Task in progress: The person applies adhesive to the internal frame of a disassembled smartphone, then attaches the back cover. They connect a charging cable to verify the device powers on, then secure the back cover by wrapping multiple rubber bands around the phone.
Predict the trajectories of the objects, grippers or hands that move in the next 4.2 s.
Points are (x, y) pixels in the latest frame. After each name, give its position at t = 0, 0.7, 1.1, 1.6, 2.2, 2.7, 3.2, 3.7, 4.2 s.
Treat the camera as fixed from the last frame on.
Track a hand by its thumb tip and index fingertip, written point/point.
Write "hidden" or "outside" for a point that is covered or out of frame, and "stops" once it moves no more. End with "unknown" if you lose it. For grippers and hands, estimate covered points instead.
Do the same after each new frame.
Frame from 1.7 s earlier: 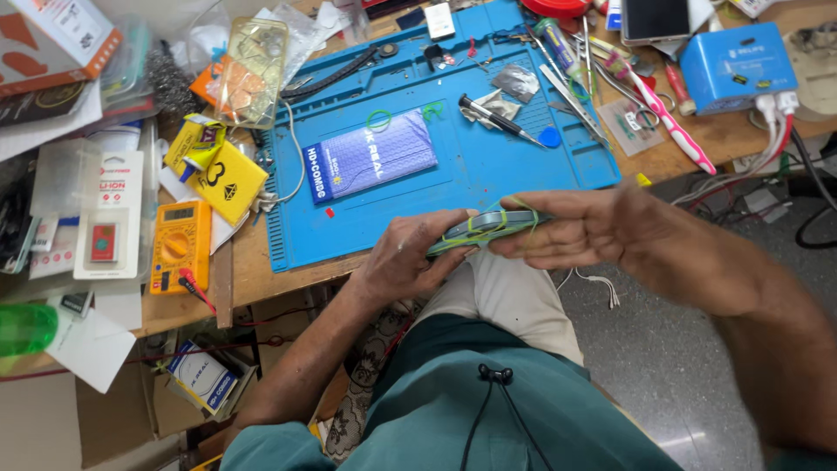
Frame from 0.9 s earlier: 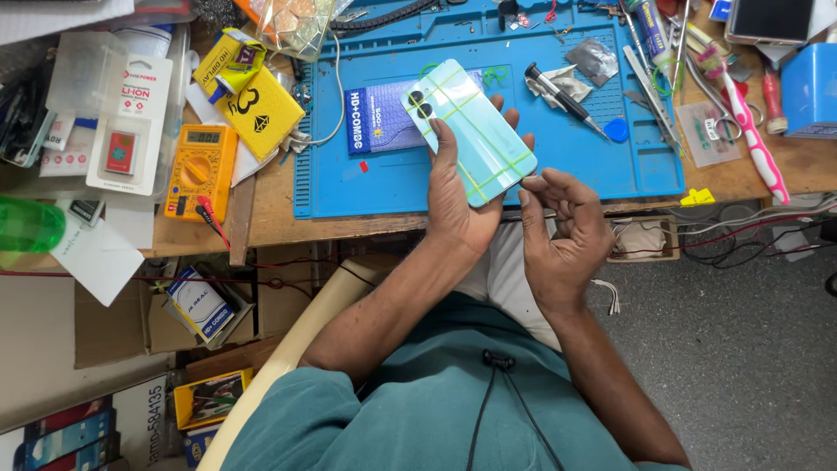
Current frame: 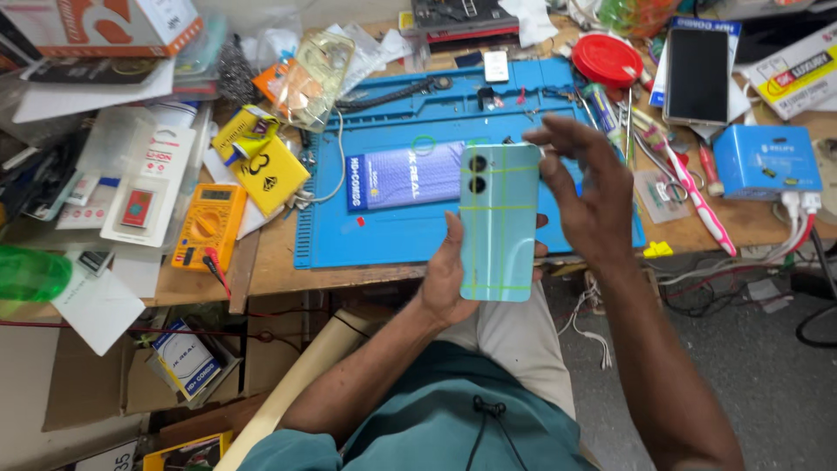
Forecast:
light teal smartphone: (498, 222) (361, 174) (440, 211) (441, 211) (425, 204) (434, 213) (447, 223) (439, 214) (447, 226)
green rubber band: (480, 122) (474, 118) (471, 115) (472, 137) (467, 165) (506, 153) (483, 153) (476, 167) (494, 179)
left hand: (439, 205)/(518, 196) (347, 174)/(354, 154) (449, 195)/(446, 169) (453, 199)/(449, 129) (429, 185)/(425, 138) (444, 196)/(445, 147) (463, 210)/(466, 146) (450, 198)/(451, 150) (460, 213)/(463, 170)
right hand: (555, 150)/(559, 124) (481, 118)/(483, 111) (480, 121)/(483, 101) (484, 133)/(487, 115) (486, 189)/(485, 172) (511, 157)/(517, 130) (491, 164)/(491, 152) (497, 184)/(498, 182) (531, 167)/(523, 174)

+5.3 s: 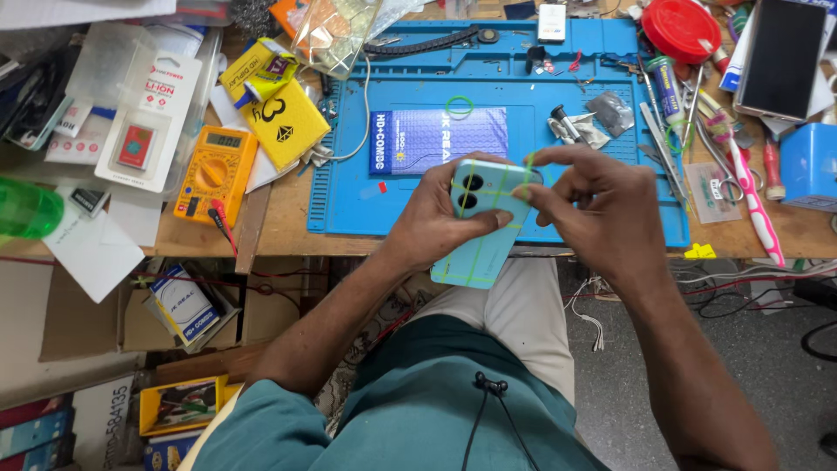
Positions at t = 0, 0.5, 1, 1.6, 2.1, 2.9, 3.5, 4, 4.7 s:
light teal smartphone: (481, 224) (465, 187) (489, 215) (477, 178) (399, 117) (422, 156) (499, 239) (504, 260) (458, 197)
green rubber band: (528, 177) (566, 239) (504, 264) (506, 256) (490, 251) (502, 243) (559, 236) (521, 264) (471, 192)
left hand: (505, 219)/(511, 175) (483, 185)/(479, 131) (506, 215)/(501, 168) (496, 190)/(483, 158) (424, 134)/(414, 108) (466, 202)/(464, 165) (485, 266)/(487, 234) (501, 265)/(519, 227) (404, 173)/(458, 150)
right hand: (527, 193)/(533, 161) (525, 254)/(542, 212) (476, 296)/(497, 257) (496, 266)/(494, 264) (530, 368)/(536, 358) (640, 248)/(503, 229) (689, 208)/(538, 218) (584, 182)/(573, 165) (515, 247)/(524, 234)

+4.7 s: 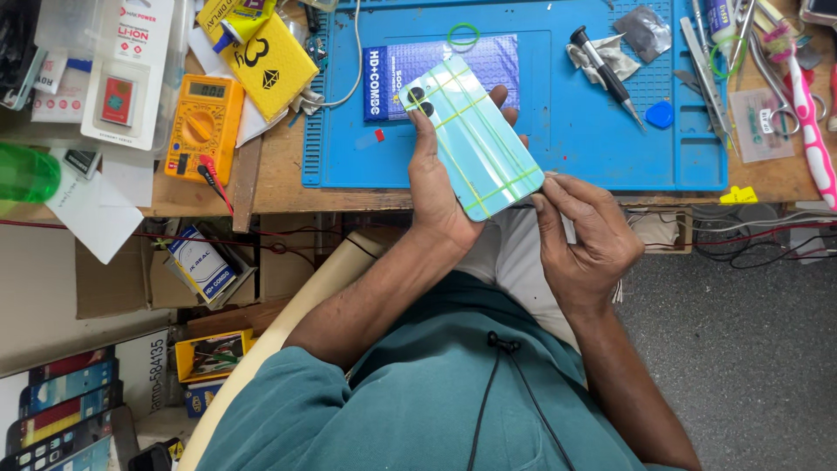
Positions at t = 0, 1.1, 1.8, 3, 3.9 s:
light teal smartphone: (472, 137) (473, 129) (512, 89) (569, 59) (484, 59)
left hand: (410, 111)/(473, 81) (396, 124)/(478, 79) (497, 141)/(509, 115) (488, 148)/(486, 122) (474, 123)/(507, 70)
right hand: (536, 194)/(546, 178) (505, 213)/(527, 199) (540, 170)/(544, 139) (543, 141)/(551, 123) (826, 249)/(819, 236)

